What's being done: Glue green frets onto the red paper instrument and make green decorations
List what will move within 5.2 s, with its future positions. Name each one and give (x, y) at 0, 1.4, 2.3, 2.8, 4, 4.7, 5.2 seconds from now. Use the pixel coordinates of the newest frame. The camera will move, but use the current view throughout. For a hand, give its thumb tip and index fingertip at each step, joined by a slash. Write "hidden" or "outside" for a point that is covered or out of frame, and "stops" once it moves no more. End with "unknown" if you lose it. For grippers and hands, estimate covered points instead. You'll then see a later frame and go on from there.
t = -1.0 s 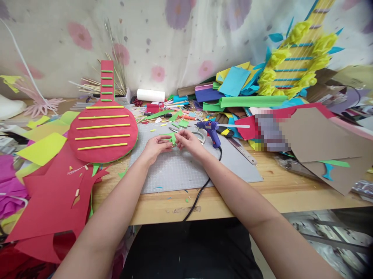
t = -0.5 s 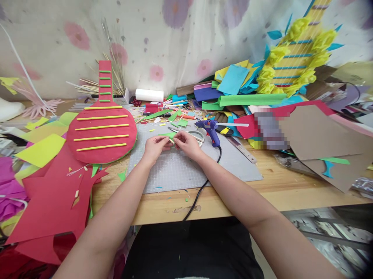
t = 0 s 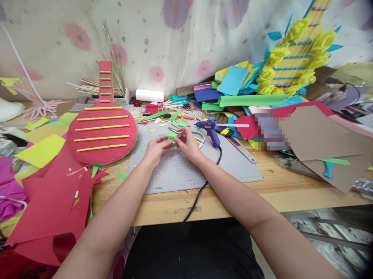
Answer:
left hand: (173, 141)/(171, 137) (170, 137)/(164, 131) (172, 136)/(160, 134) (173, 133)/(172, 137) (174, 136)/(172, 138) (176, 138)/(173, 138) (178, 140)/(177, 140)

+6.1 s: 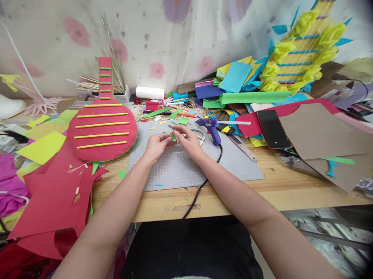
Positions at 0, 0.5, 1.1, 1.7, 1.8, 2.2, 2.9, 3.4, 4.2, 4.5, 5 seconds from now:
left hand: (175, 137)/(175, 136) (174, 140)/(178, 137) (175, 137)/(177, 134) (176, 138)/(175, 135) (175, 137)/(174, 135) (174, 136)/(171, 135) (176, 139)/(171, 137) (173, 135)/(170, 134) (171, 131)/(172, 134) (173, 134)/(171, 134) (167, 131)/(165, 133)
right hand: (174, 133)/(170, 129) (171, 135)/(173, 137) (173, 134)/(174, 135) (174, 135)/(173, 136) (175, 135)/(174, 136) (174, 136)/(172, 136) (176, 138)/(172, 131) (175, 137)/(177, 131) (170, 139)/(171, 142) (171, 140)/(172, 144) (173, 144)/(177, 145)

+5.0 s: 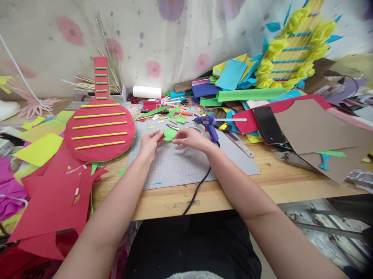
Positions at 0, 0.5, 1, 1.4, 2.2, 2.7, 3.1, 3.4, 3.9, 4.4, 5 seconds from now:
blue hot glue gun: (208, 124) (209, 124) (192, 134) (191, 135) (191, 135) (191, 134) (191, 133) (191, 134) (191, 135) (214, 121) (208, 124)
right hand: (171, 143)/(175, 143) (202, 133)/(210, 130) (185, 140)/(186, 140) (184, 142)/(183, 138) (184, 141)/(183, 137) (183, 140)/(182, 136) (183, 140)/(182, 136) (184, 141)/(183, 137) (184, 142)/(184, 138) (206, 123)/(208, 127) (191, 139)/(199, 138)

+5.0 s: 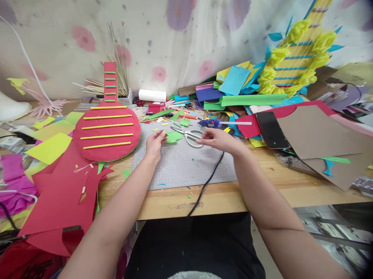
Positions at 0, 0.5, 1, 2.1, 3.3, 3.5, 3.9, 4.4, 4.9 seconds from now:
right hand: (195, 142)/(202, 140) (167, 137)/(166, 136) (170, 137)/(168, 139) (174, 131)/(176, 134) (170, 130)/(173, 137) (167, 134)/(173, 138) (173, 134)/(175, 137) (167, 134)/(172, 140) (173, 130)/(174, 140)

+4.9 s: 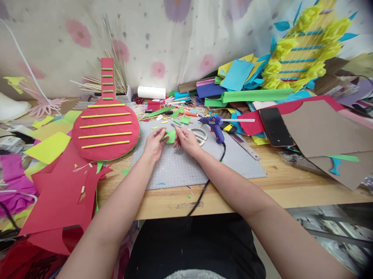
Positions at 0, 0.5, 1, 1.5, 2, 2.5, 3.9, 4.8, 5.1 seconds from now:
small green paper piece: (170, 136) (168, 139) (167, 137) (168, 137) (167, 137) (169, 137) (178, 121) stops
left hand: (166, 129)/(165, 129) (171, 132)/(166, 125) (162, 128)/(158, 124) (156, 126)/(153, 124) (139, 119)/(141, 129) (143, 122)/(142, 127) (158, 129)/(155, 132) (177, 140)/(177, 133) (177, 143)/(178, 133)
right hand: (172, 128)/(174, 139) (168, 137)/(170, 140) (168, 137)/(170, 140) (171, 131)/(173, 139) (168, 141)/(170, 143) (177, 143)/(173, 136) (177, 135)/(176, 135) (175, 138)/(177, 139) (173, 135)/(178, 139)

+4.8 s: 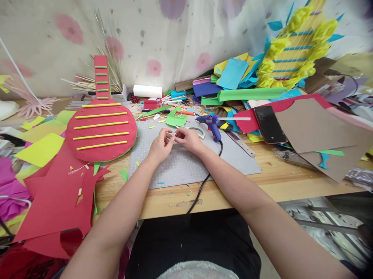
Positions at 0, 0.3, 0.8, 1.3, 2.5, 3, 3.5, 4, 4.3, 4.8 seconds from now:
blue hot glue gun: (212, 123) (212, 123) (212, 123) (211, 120) (195, 133) (195, 133) (196, 132) (198, 131) (213, 120) (213, 123)
short pale stick pieces: (173, 134) (173, 137) (166, 136) (161, 134) (165, 138) (166, 139) (166, 140) (167, 139) (167, 138) (165, 134)
left hand: (175, 140)/(175, 133) (175, 142)/(176, 133) (167, 134)/(167, 128) (161, 132)/(164, 131) (167, 134)/(168, 135) (168, 134)/(167, 136) (170, 135)/(168, 137) (170, 136)/(168, 139) (170, 134)/(168, 137) (165, 128)/(165, 131)
right hand: (172, 138)/(175, 138) (171, 135)/(176, 139) (203, 142)/(216, 144) (204, 124)/(207, 126) (186, 140)/(189, 141) (185, 140)/(189, 142) (186, 138)/(190, 141) (187, 137)/(191, 140) (202, 124)/(205, 129) (208, 135)/(218, 128)

